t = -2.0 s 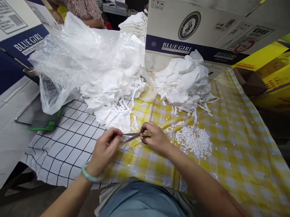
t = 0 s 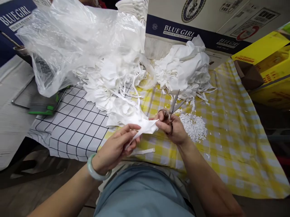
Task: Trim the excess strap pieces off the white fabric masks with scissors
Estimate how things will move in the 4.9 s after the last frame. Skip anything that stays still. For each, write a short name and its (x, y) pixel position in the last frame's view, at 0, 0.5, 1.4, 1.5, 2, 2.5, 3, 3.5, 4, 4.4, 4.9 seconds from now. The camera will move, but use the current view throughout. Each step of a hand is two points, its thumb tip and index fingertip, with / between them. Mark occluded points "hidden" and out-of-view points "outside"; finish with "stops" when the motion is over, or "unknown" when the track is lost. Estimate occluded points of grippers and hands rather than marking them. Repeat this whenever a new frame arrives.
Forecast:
metal scissors: (170, 114) (172, 101) (163, 118) (168, 124) (179, 135) (182, 134) (186, 132) (185, 132) (181, 135) (181, 134) (184, 135)
white fabric mask: (138, 122) (150, 124) (155, 131) (154, 130) (161, 119) (167, 116) (162, 116) (164, 115) (165, 116) (167, 115) (170, 115)
left hand: (139, 131)/(140, 131) (136, 121)/(141, 120) (158, 119)/(162, 128) (160, 118)/(163, 126) (176, 125)/(179, 135) (178, 124)/(181, 134) (175, 119)/(176, 129) (177, 119)/(178, 129) (177, 124)/(179, 133) (178, 124)/(180, 134) (183, 124)/(183, 134)
right hand: (153, 123)/(159, 122) (157, 115)/(164, 112) (154, 124)/(156, 122) (157, 129)/(163, 128) (173, 142)/(185, 143) unknown

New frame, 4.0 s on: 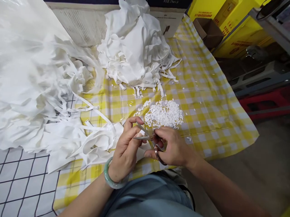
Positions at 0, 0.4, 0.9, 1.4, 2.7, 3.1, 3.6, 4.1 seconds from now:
metal scissors: (152, 139) (152, 138) (155, 138) (169, 136) (121, 141) (121, 141) (145, 144) (147, 141)
white fabric mask: (102, 143) (103, 143) (104, 143) (108, 144) (108, 147) (113, 166) (113, 155) (115, 153)
left hand: (139, 132)/(143, 145) (139, 133)/(145, 146) (144, 132)/(149, 144) (158, 132)/(159, 144) (94, 163)/(88, 168) (103, 165)/(113, 171) (130, 136)/(135, 145) (135, 137)/(139, 144)
right hand: (145, 152)/(160, 147) (145, 151)/(160, 146) (147, 149)/(163, 147) (161, 144)/(172, 146) (111, 146)/(112, 140) (99, 164)/(114, 148) (137, 159)/(153, 150) (140, 155)/(154, 149)

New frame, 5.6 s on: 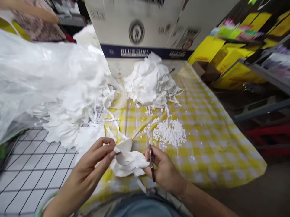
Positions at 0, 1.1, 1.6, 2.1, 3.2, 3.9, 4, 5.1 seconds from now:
metal scissors: (151, 162) (118, 139) (139, 129) (124, 134) (155, 156) (157, 154) (157, 154) (173, 156)
white fabric mask: (129, 161) (149, 74) stops
white fabric mask: hidden (98, 117) (107, 117) (104, 137) (118, 135) (125, 132) (126, 132) (128, 139)
left hand: (116, 152)/(119, 154) (112, 119)/(113, 121) (116, 130)/(117, 138) (102, 165)/(107, 168) (141, 149)/(145, 157) (149, 147)/(149, 158) (149, 147)/(150, 158) (160, 158)/(167, 160)
right hand: (145, 167)/(148, 161) (122, 145)/(122, 143) (130, 135)/(130, 128) (115, 143)/(119, 137) (146, 169)/(158, 164) (148, 165)/(162, 162) (148, 164)/(161, 162) (157, 158)/(155, 155)

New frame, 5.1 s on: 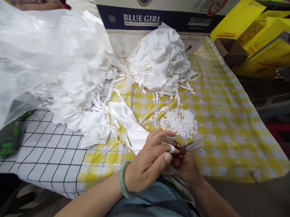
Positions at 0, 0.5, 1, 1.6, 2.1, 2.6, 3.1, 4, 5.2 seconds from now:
metal scissors: (184, 150) (184, 167) (170, 135) (138, 136) (135, 148) (140, 142) (138, 143) (161, 147) (165, 145)
white fabric mask: (132, 128) (142, 134) (139, 140) (136, 138) (138, 146) (132, 142) (134, 153) (144, 157) (144, 155)
left hand: (169, 153)/(178, 155) (117, 109)/(128, 104) (106, 96)/(109, 106) (107, 156)/(115, 149) (118, 146)/(125, 141) (116, 143)/(120, 152) (111, 147)/(116, 159) (149, 135)/(150, 147) (159, 136)/(161, 147)
right hand: (164, 151)/(161, 146) (163, 167)/(163, 167) (148, 141)/(148, 128) (131, 138)/(127, 134) (138, 144)/(124, 143) (128, 141)/(128, 133) (125, 145)/(125, 139) (151, 159)/(168, 157) (158, 153)/(174, 157)

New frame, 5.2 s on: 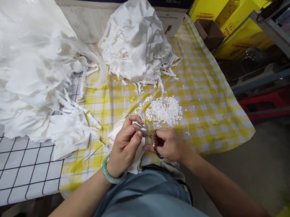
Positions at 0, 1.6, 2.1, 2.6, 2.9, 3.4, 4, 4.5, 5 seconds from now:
metal scissors: (151, 137) outside (113, 115) (104, 119) (114, 110) (118, 112) (111, 106) (114, 127) (128, 139)
white fabric mask: (132, 151) (143, 14) (135, 33) stops
white fabric mask: hidden hidden hidden hidden (48, 90) (48, 85) (50, 80) (68, 115) (71, 129)
left hand: (141, 130)/(145, 141) outside (109, 121)/(117, 119) (82, 85)/(74, 82) (84, 91)/(81, 90) (90, 94)/(87, 93) (90, 83)/(88, 82) (104, 152)/(113, 157) (91, 151)/(105, 152)
right hand: (144, 146)/(161, 147) outside (113, 127)/(117, 129) (92, 132)/(109, 128) (93, 122)/(111, 118) (98, 124)/(114, 120) (92, 111)/(107, 114) (94, 146)/(108, 137) (111, 148)/(108, 143)

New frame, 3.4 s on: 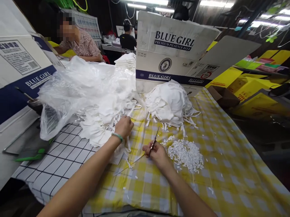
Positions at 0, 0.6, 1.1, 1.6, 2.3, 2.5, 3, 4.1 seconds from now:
metal scissors: (154, 143) (149, 137) (153, 153) (159, 166) (154, 173) (164, 171) (166, 174) (189, 175)
white fabric mask: (118, 115) (121, 113) (130, 136) (131, 145) (134, 145) (138, 147) (142, 148) (147, 150)
left hand: (134, 124)/(132, 123) (138, 119)/(137, 117) (142, 171)/(144, 180) (139, 165)/(141, 172) (145, 159)/(147, 170) (155, 161)/(157, 172) (160, 163)/(162, 171) (175, 167)/(179, 176)
right hand: (142, 147)/(148, 149) (139, 137)/(143, 142) (140, 162)/(144, 160) (145, 170)/(144, 165) (141, 177)/(146, 176) (156, 181)/(167, 182) (157, 184)/(171, 186) (174, 177)/(175, 180)

